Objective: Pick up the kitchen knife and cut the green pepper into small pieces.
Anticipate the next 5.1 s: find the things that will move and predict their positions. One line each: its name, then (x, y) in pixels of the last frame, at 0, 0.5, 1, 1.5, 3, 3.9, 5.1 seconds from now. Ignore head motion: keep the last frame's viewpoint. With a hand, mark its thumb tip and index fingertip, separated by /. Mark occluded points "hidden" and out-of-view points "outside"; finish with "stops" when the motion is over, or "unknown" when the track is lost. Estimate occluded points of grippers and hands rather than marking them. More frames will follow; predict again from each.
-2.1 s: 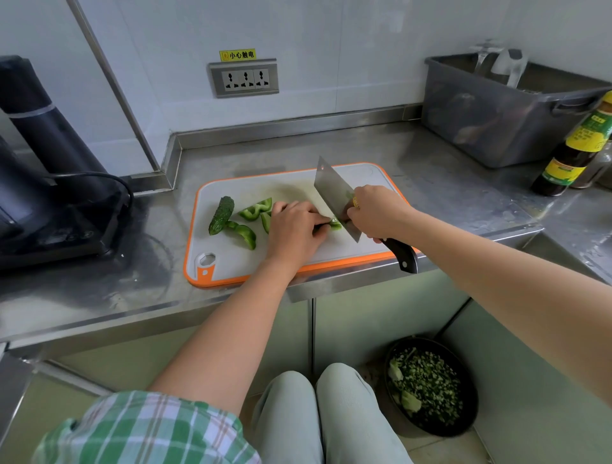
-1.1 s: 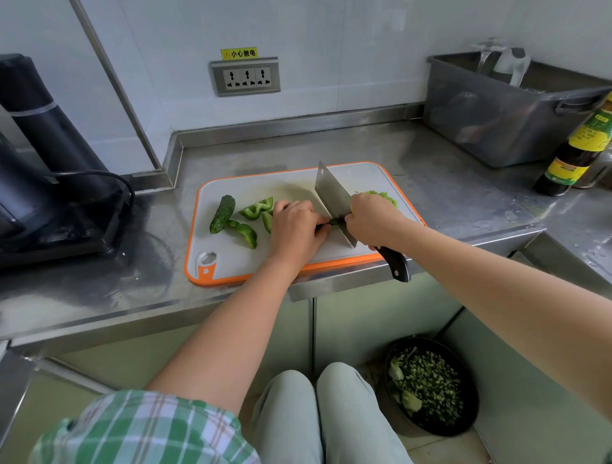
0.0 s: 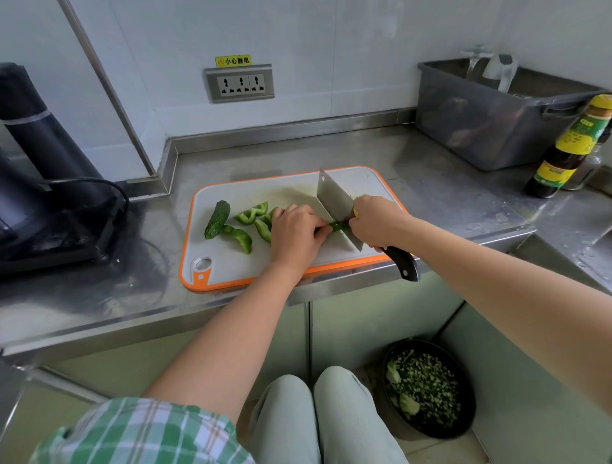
cleaver with black handle: (340, 208) (341, 204) (339, 200) (333, 203) (333, 207) (332, 207) (327, 208)
right hand: (365, 222)/(363, 223) (365, 214)/(364, 217) (360, 209)/(364, 213) (354, 219)/(357, 222) (359, 224)/(356, 226) (356, 223)/(353, 228) (347, 222)/(347, 224)

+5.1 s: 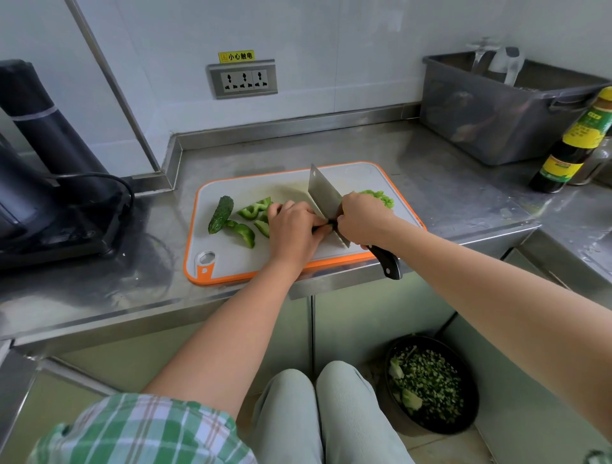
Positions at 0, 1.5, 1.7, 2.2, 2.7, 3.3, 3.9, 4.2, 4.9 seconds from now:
cleaver with black handle: (329, 203) (342, 203) (341, 204) (337, 198) (334, 197) (337, 194) (336, 192) (332, 203) (331, 203)
left hand: (330, 224)/(327, 221) (321, 224)/(323, 223) (320, 222)/(325, 222) (319, 222)/(323, 220) (322, 223)/(322, 221) (320, 231)/(322, 231) (317, 236)/(320, 236) (319, 234)/(321, 236) (315, 234)/(314, 232)
right hand: (349, 217)/(349, 219) (368, 214)/(366, 219) (367, 217)/(366, 221) (358, 209)/(360, 211) (357, 212)/(355, 210) (360, 207)/(359, 209) (361, 205)/(358, 207) (356, 219)/(355, 220) (353, 216)/(353, 220)

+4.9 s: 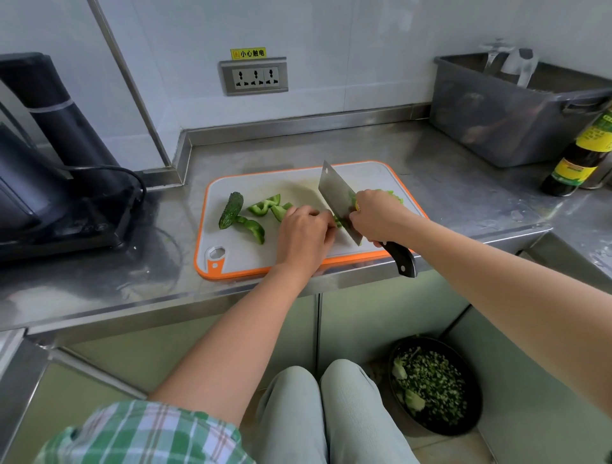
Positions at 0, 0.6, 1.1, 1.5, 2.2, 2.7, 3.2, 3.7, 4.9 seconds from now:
left hand: (325, 232)/(324, 230) (327, 235)/(322, 220) (323, 223)/(328, 212) (328, 222)/(316, 220) (334, 226)/(326, 224) (328, 222)/(323, 223) (334, 222)/(329, 220) (320, 223)/(321, 220) (323, 223)/(321, 222)

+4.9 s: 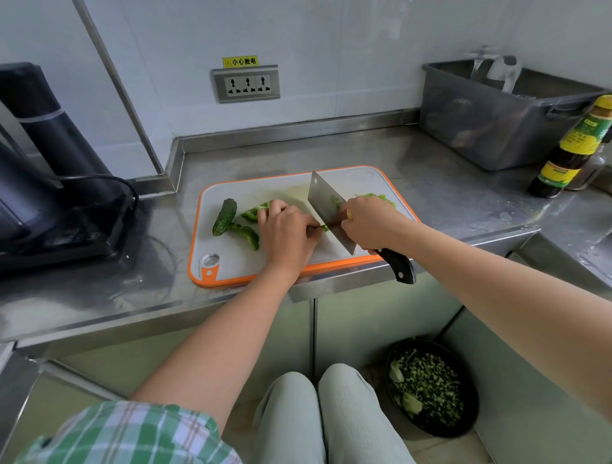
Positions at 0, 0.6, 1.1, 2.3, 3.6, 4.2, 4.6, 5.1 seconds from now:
cleaver with black handle: (333, 210) (330, 199) (324, 206) (324, 212) (325, 212) (334, 212) (376, 198) (380, 198)
left hand: (316, 228)/(315, 227) (312, 230)/(315, 229) (315, 229)/(312, 230) (311, 226)/(313, 228) (302, 219)/(305, 216) (297, 225)/(307, 218) (302, 225)/(310, 222) (305, 224)/(310, 220)
right hand: (354, 219)/(353, 223) (349, 207)/(356, 212) (341, 219)/(344, 220) (344, 223)/(346, 225) (341, 221)/(346, 229) (349, 222)/(358, 229) (392, 209)/(395, 214) (397, 210)/(397, 212)

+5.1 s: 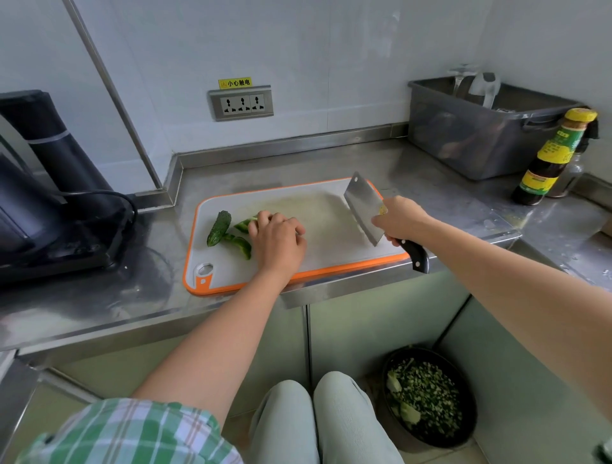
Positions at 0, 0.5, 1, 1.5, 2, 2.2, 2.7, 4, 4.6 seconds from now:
cleaver with black handle: (366, 209) (311, 206) (312, 214) (307, 215) (299, 217) (302, 220) (303, 220) (359, 178) (363, 182)
diced green pepper bits: hidden (326, 217) (319, 213) (318, 216) (310, 215) (321, 217) hidden hidden hidden
left hand: (296, 234)/(301, 231) (319, 207)/(323, 217) (301, 215)/(310, 217) (291, 215)/(304, 217) (281, 214)/(291, 222) (282, 217)/(292, 226) (281, 213)/(288, 223) (327, 221)/(342, 222) (331, 224)/(336, 224)
right hand: (382, 220)/(382, 221) (346, 240)/(338, 220) (328, 229)/(311, 211) (312, 230)/(301, 211) (308, 222)/(300, 212) (314, 219)/(314, 209) (318, 210)/(321, 204) (371, 207)/(365, 209) (378, 207)/(370, 209)

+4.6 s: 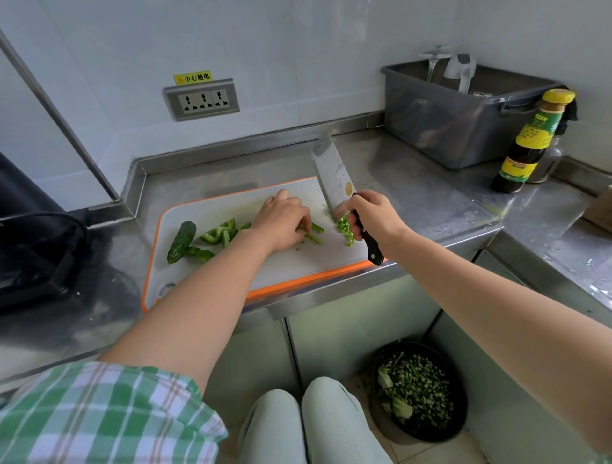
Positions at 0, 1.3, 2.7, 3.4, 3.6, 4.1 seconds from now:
cleaver with black handle: (335, 181) (297, 209) (322, 209) (314, 213) (312, 212) (301, 213)
bunch of green pepper strips: (313, 232) (252, 189) (297, 236) stops
left hand: (304, 228)/(310, 227) (251, 186)/(254, 198) (287, 236)/(289, 229) (297, 236)/(294, 230) (296, 239)/(290, 233) (290, 241)/(292, 239)
right hand: (352, 208)/(344, 210) (318, 222)/(315, 228) (340, 221)/(342, 229) (332, 224)/(336, 226) (330, 224)/(335, 227) (319, 230)/(324, 229)

